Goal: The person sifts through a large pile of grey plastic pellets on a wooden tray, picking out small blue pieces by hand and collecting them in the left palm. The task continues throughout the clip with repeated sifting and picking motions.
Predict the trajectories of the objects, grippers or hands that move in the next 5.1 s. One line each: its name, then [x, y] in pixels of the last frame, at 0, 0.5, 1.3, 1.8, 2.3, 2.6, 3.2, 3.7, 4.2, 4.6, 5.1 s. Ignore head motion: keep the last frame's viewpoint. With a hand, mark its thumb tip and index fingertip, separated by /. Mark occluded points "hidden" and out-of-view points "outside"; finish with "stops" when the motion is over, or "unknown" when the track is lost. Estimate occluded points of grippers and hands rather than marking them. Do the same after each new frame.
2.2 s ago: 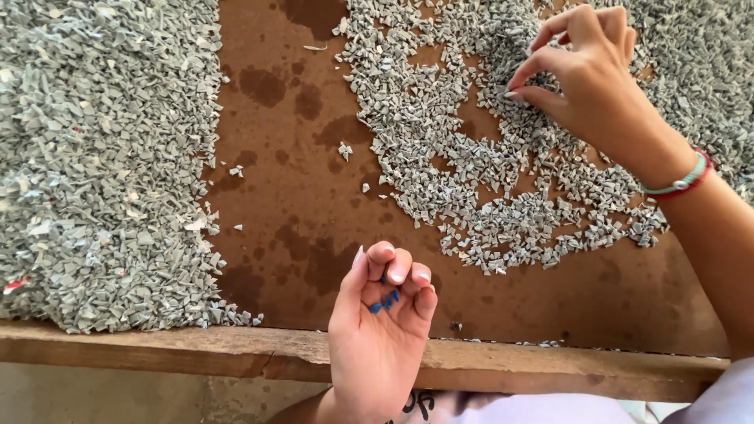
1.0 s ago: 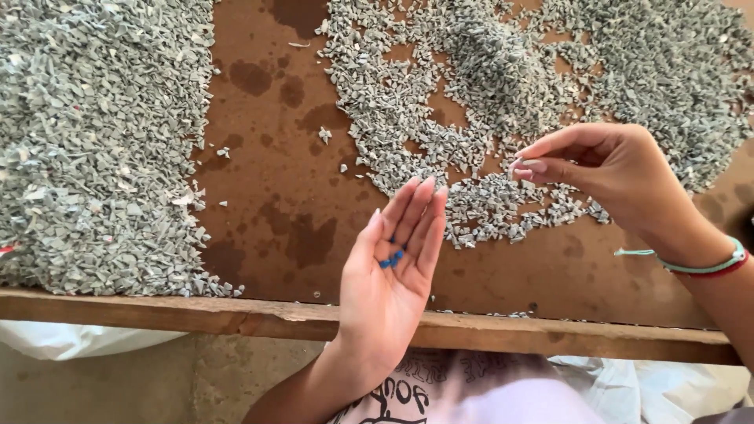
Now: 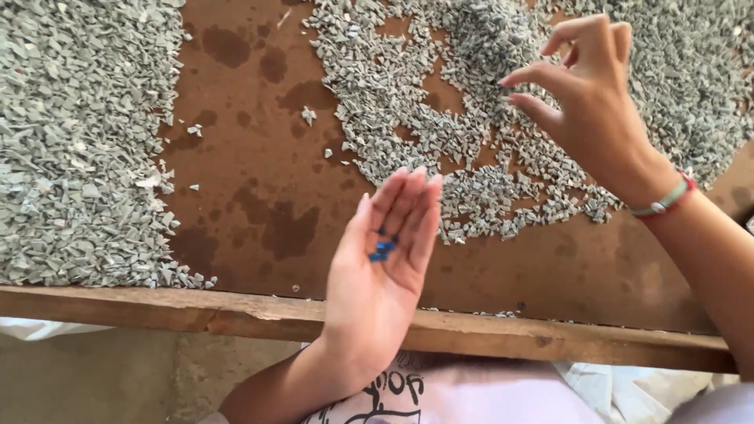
bunch of small blue plastic pieces: [382, 251] [356, 250] [396, 258] [345, 251] [349, 257] [343, 254] [341, 251] [338, 249] [333, 249] stops
left hand: [364, 200]/[405, 176] [339, 206]/[382, 186] [379, 206]/[431, 187] [323, 209]/[357, 177] [329, 215]/[360, 193] [322, 215]/[352, 199] [321, 212]/[353, 207] stops
right hand: [505, 108]/[509, 81] [480, 90]/[486, 76] [577, 86]/[566, 79] [452, 196]/[416, 121] [434, 156]/[448, 64] [440, 191]/[410, 113] [465, 161]/[452, 80] [469, 76]/[479, 67] [482, 104]/[473, 76] [482, 90]/[469, 71] [476, 79]/[465, 70]

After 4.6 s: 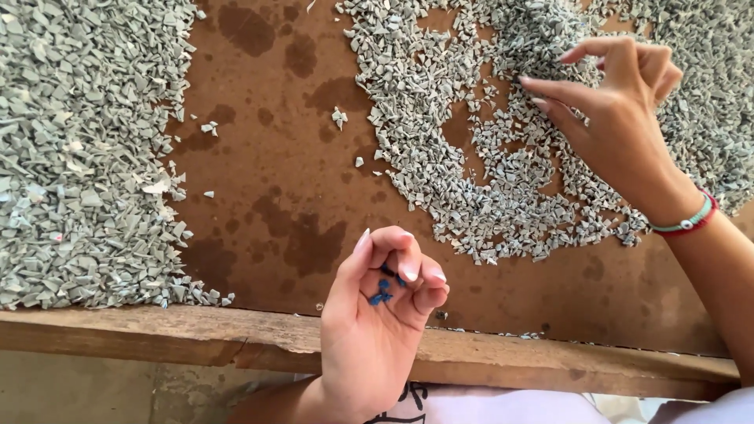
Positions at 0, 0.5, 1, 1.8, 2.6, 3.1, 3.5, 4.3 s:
bunch of small blue plastic pieces: [383, 291] [382, 290] [379, 290] [379, 290] [379, 291] [380, 291] [379, 291] [413, 284]
left hand: [366, 243]/[407, 247] [365, 242]/[407, 250] [364, 243]/[404, 247] [362, 244]/[404, 246] [363, 244]/[404, 245] [363, 244]/[405, 246] [363, 242]/[407, 245] [403, 234]/[442, 198]
right hand: [537, 103]/[527, 81] [534, 91]/[523, 80] [529, 104]/[518, 87] [532, 97]/[523, 83] [507, 95]/[517, 82] [511, 103]/[515, 83] [505, 101]/[515, 89] [505, 230]/[504, 215]

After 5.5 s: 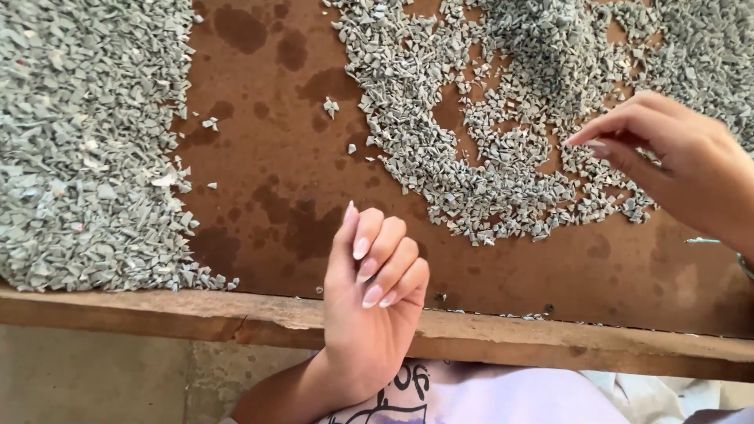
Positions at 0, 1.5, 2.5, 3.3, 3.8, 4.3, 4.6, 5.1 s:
left hand: [352, 208]/[358, 261] [356, 210]/[361, 276] stops
right hand: [599, 147]/[580, 141] [598, 105]/[605, 96] [603, 105]/[613, 99] [595, 107]/[604, 97] [595, 112]/[604, 101] [593, 113]/[602, 102] [592, 113]/[601, 103] [601, 113]/[604, 104]

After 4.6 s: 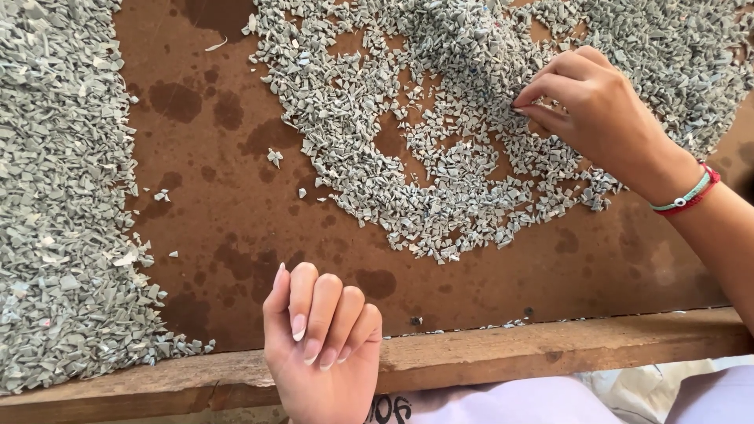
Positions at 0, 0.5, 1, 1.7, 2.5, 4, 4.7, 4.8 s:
pile of grey plastic pellets: [439, 118] [439, 118] [439, 118] [439, 118] [439, 118] [427, 91] [426, 101] [425, 100]
left hand: [290, 271]/[300, 335] [289, 269]/[300, 336] [290, 270]/[300, 336] [287, 269]/[300, 335] [343, 248]/[360, 257] [290, 245]/[288, 317] [280, 254]/[287, 327] [277, 255]/[286, 325]
right hand: [522, 116]/[526, 105] [530, 114]/[530, 106] [529, 119]/[534, 107] [528, 117]/[534, 108] [520, 148]/[524, 143] [487, 176]/[445, 117] [489, 184]/[462, 91] [486, 193]/[459, 98]

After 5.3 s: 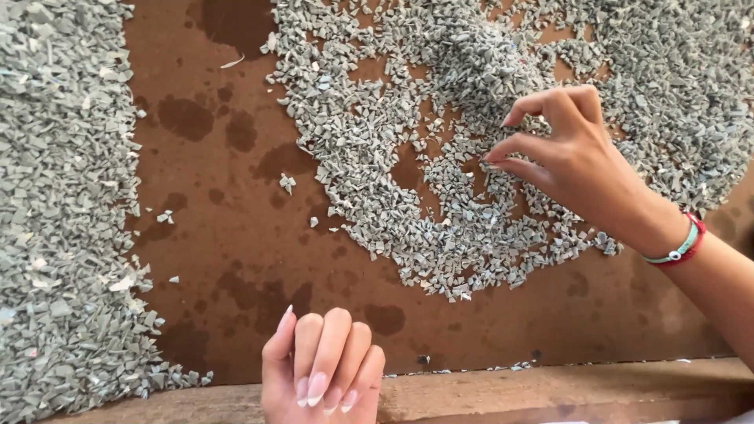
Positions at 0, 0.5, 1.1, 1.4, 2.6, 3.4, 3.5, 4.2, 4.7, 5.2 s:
bunch of small blue plastic pieces: hidden hidden hidden hidden hidden hidden hidden [346, 350] [418, 354] [347, 351]
left hand: [296, 312]/[301, 395] [293, 316]/[301, 397] [307, 312]/[313, 384] [305, 313]/[310, 386] [301, 316]/[309, 394] [299, 316]/[308, 394] [299, 316]/[308, 394] [311, 303]/[326, 335] [398, 300]/[458, 276] [316, 308]/[366, 267]
right hand: [496, 180]/[498, 160] [498, 169]/[501, 153] [503, 176]/[508, 156] [503, 179]/[507, 155] [503, 168]/[510, 149] [502, 173]/[504, 159] [502, 173]/[505, 158] [496, 190]/[497, 169] [467, 354]/[431, 334] [513, 182]/[485, 142]

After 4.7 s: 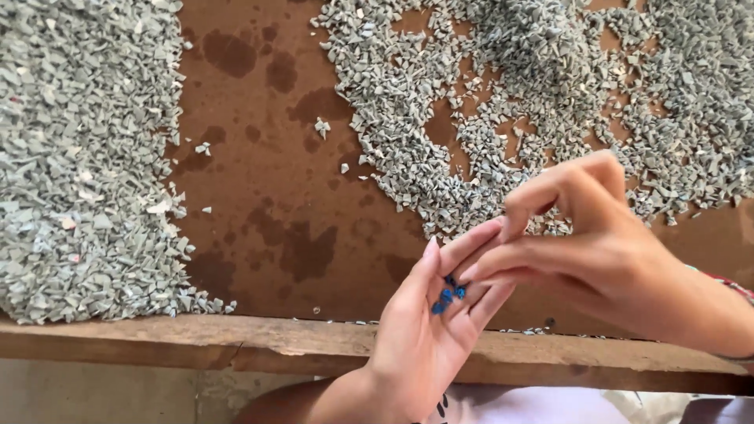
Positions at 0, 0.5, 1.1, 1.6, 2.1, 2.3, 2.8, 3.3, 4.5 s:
bunch of small blue plastic pieces: [448, 296] [377, 289] [379, 290] [378, 292] [375, 292] stops
left hand: [433, 242]/[494, 226] [351, 244]/[402, 212] [352, 248]/[396, 230] [352, 251]/[390, 241] [348, 250]/[378, 251] [349, 251]/[379, 259] [349, 250]/[375, 265] [350, 251]/[377, 272] [347, 246]/[373, 259]
right hand: [507, 282]/[471, 265] [555, 145]/[533, 98] [528, 189]/[519, 88] [571, 188]/[551, 94] [492, 213]/[444, 132] [515, 229]/[476, 136] [513, 189]/[488, 100] [515, 177]/[486, 106] [499, 113]/[507, 91]

